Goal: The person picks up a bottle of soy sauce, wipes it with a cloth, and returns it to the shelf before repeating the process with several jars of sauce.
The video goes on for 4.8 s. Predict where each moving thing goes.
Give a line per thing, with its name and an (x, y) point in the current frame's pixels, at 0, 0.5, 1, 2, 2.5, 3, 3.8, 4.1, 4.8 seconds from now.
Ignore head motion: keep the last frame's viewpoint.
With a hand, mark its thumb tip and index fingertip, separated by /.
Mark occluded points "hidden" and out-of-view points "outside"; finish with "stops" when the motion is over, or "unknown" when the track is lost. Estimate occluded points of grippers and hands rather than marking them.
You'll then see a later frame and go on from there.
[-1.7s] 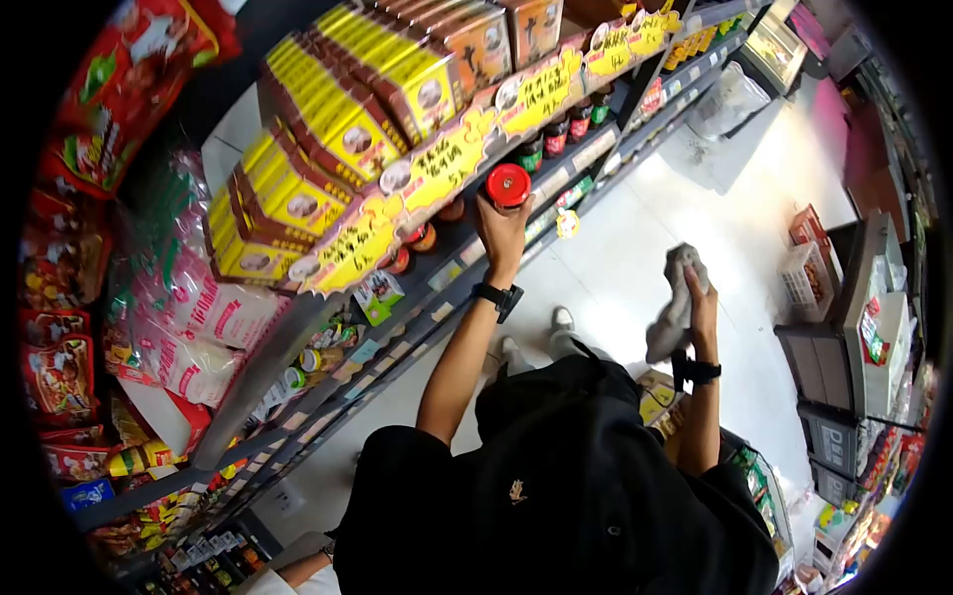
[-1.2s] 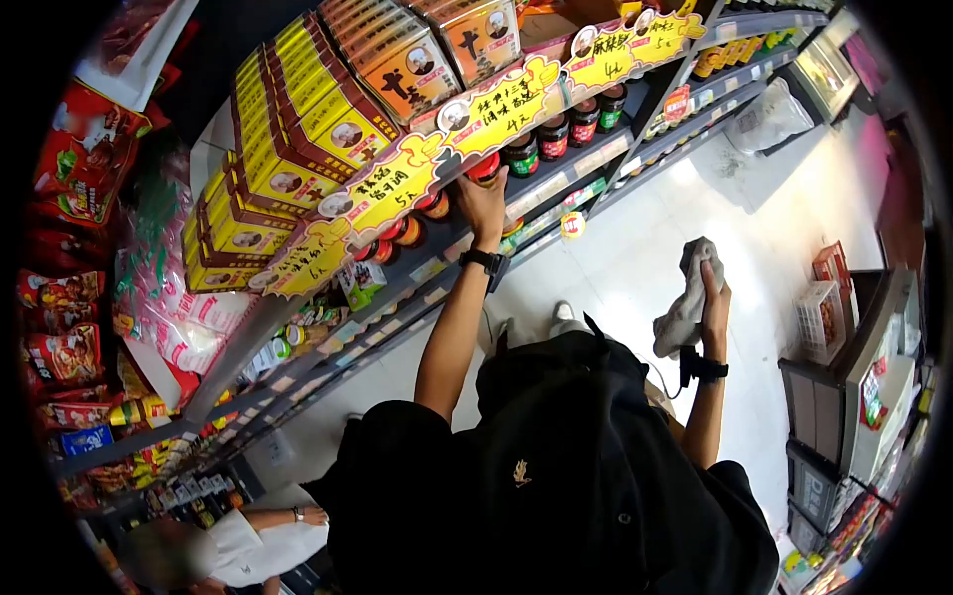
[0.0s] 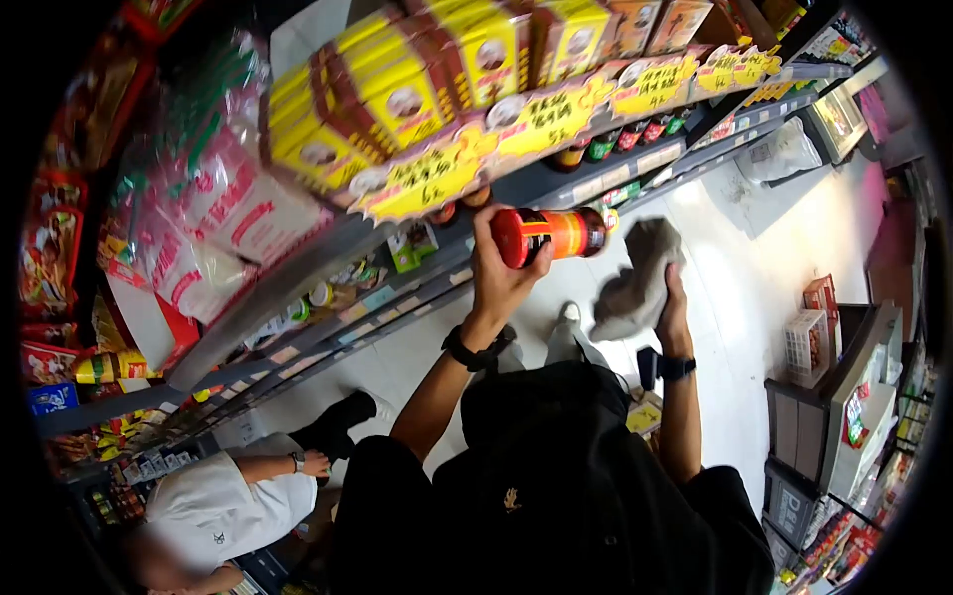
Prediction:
grey cleaning cloth: (637, 280) (604, 332) (611, 334) (635, 364) (593, 360) (597, 339) (619, 369) (602, 345) (636, 300)
red-lidded sauce jar with orange label: (548, 235) (523, 309) (541, 348) (568, 344) (567, 297) (577, 312) (584, 353) (545, 302) (534, 236)
left hand: (557, 245)/(510, 205) (501, 321)/(481, 280) (548, 393)/(501, 338) (565, 377)/(528, 316) (575, 352)/(563, 274) (591, 335)/(586, 274) (565, 370)/(575, 327) (548, 315)/(538, 263) (568, 252)/(530, 193)
right hand: (674, 261)/(647, 245) (554, 383)/(611, 278) (636, 309)/(607, 272) (667, 362)/(655, 297) (639, 305)/(611, 272) (585, 330)/(612, 274) (629, 312)/(610, 295) (611, 331)/(611, 282) (635, 285)/(641, 264)

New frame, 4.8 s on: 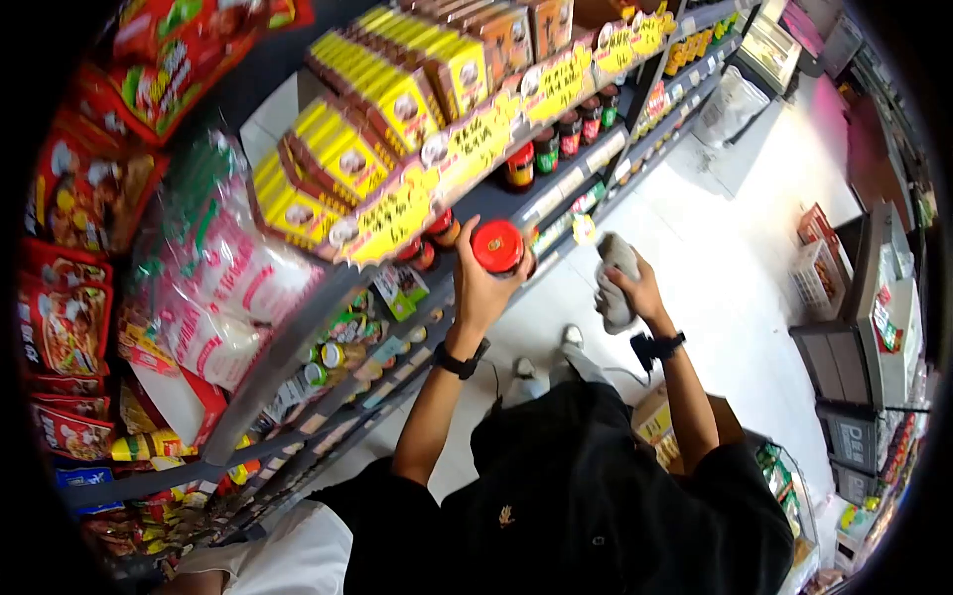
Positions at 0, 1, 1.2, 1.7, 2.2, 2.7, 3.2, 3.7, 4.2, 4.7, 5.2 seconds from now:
grey cleaning cloth: (615, 281) (669, 258) (660, 266) (624, 319) (560, 323) (549, 376) (559, 387) (541, 381) (551, 354) (538, 350) (539, 366)
red-lidded sauce jar with orange label: (499, 250) (494, 183) stops
red-lidded sauce jar with orange label: (442, 229) hidden hidden (446, 227) (499, 323) (476, 370) (460, 378) (460, 369) (461, 344) (468, 370) (490, 371)
left hand: (530, 252)/(481, 212) (508, 183)/(492, 156) (487, 201)/(467, 165) (461, 223)/(443, 199) (516, 332)/(474, 294) (500, 372)/(452, 333) (462, 372)/(445, 315) (494, 364)/(435, 324) (470, 330)/(476, 289) (457, 360)/(482, 293) (527, 398)/(501, 321)
right hand: (608, 268)/(610, 248) (663, 238)/(662, 230) (656, 246)/(655, 238) (630, 297)/(627, 283) (578, 295)/(562, 267) (543, 349)/(541, 302) (526, 399)/(546, 327) (553, 307)/(525, 290) (549, 357)/(552, 295) (540, 316)/(535, 281) (518, 332)/(519, 294)

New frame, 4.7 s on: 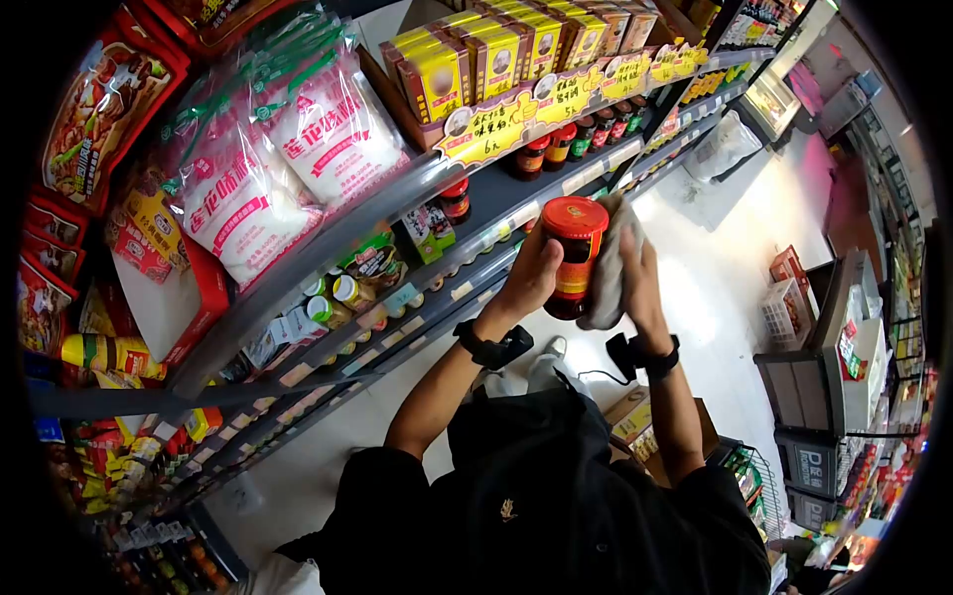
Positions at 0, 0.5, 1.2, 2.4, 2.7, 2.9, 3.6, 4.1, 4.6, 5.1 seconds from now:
grey cleaning cloth: (610, 263) (626, 263) (612, 262) (599, 254) (569, 300) (568, 327) (652, 319) (673, 281) (662, 262) (597, 276)
red-lidded sauce jar with orange label: (572, 254) (590, 257) (575, 300) (554, 235) (537, 257) (546, 271) (520, 185) (505, 166) (504, 178) (504, 178)
red-lidded sauce jar with red label: (453, 199) (453, 199) (453, 199) (453, 199) (453, 199) (453, 199) (453, 199) (453, 199) (460, 196) (473, 222)
left hand: (564, 243)/(572, 203) (610, 297)/(597, 220) (583, 334)/(566, 258) (575, 228)/(550, 190) (559, 255)/(515, 216) (571, 295)/(539, 239) (544, 191)/(503, 162) (527, 158)/(483, 149) (491, 179)/(456, 181) (470, 210)/(434, 195)
right hand: (625, 224)/(608, 208) (621, 222)/(611, 203) (604, 220)/(594, 216) (589, 245)/(574, 212) (564, 265)/(543, 246) (556, 278)/(542, 262) (664, 279)/(650, 296) (684, 241)/(669, 260) (665, 229)/(652, 245) (614, 244)/(594, 251)

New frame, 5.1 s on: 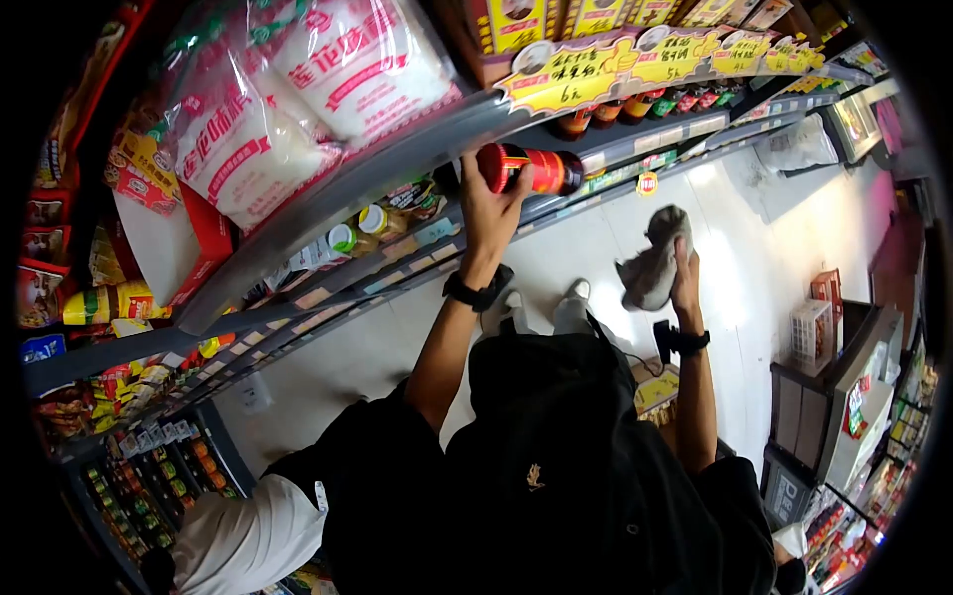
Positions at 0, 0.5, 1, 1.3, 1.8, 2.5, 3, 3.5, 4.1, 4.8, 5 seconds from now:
grey cleaning cloth: (654, 262) (589, 285) (592, 271) (608, 277) (610, 291) (580, 287) (587, 256) (604, 293) (618, 303) (595, 306) (577, 310)
red-lidded sauce jar with red label: (530, 171) (532, 253) (524, 250) (526, 272) (559, 228) (549, 225) (546, 190) (595, 222) (607, 220) (570, 226) (573, 224)
left hand: (530, 162)/(488, 134) (533, 285)/(488, 225) (488, 241)/(479, 204) (483, 238)/(506, 229) (560, 260)/(520, 175) (579, 253)/(542, 166) (567, 184)/(551, 145) (593, 253)/(590, 150) (618, 249)/(623, 192) (569, 264)/(544, 192) (559, 246)/(551, 196)
right hand: (682, 234)/(657, 231) (588, 243)/(578, 201) (546, 311)/(564, 231) (567, 332)/(551, 289) (633, 241)/(619, 186) (569, 273)/(596, 205) (569, 257)/(603, 191) (604, 259)/(619, 201) (602, 297)/(638, 242) (570, 307)/(599, 247) (558, 319)/(581, 261)

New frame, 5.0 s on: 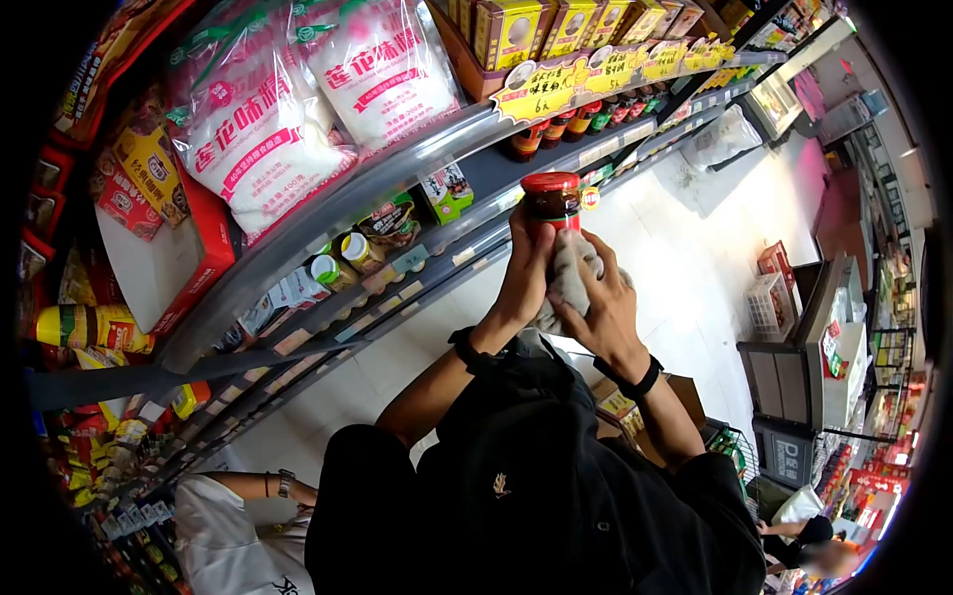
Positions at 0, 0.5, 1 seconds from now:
grey cleaning cloth: (575, 278) (589, 286) (626, 270)
left hand: (551, 224)/(534, 189) (552, 221)/(540, 194) (570, 205)/(550, 183)
right hand: (559, 291)/(571, 234) (567, 301)/(568, 244) (616, 266)/(615, 234)

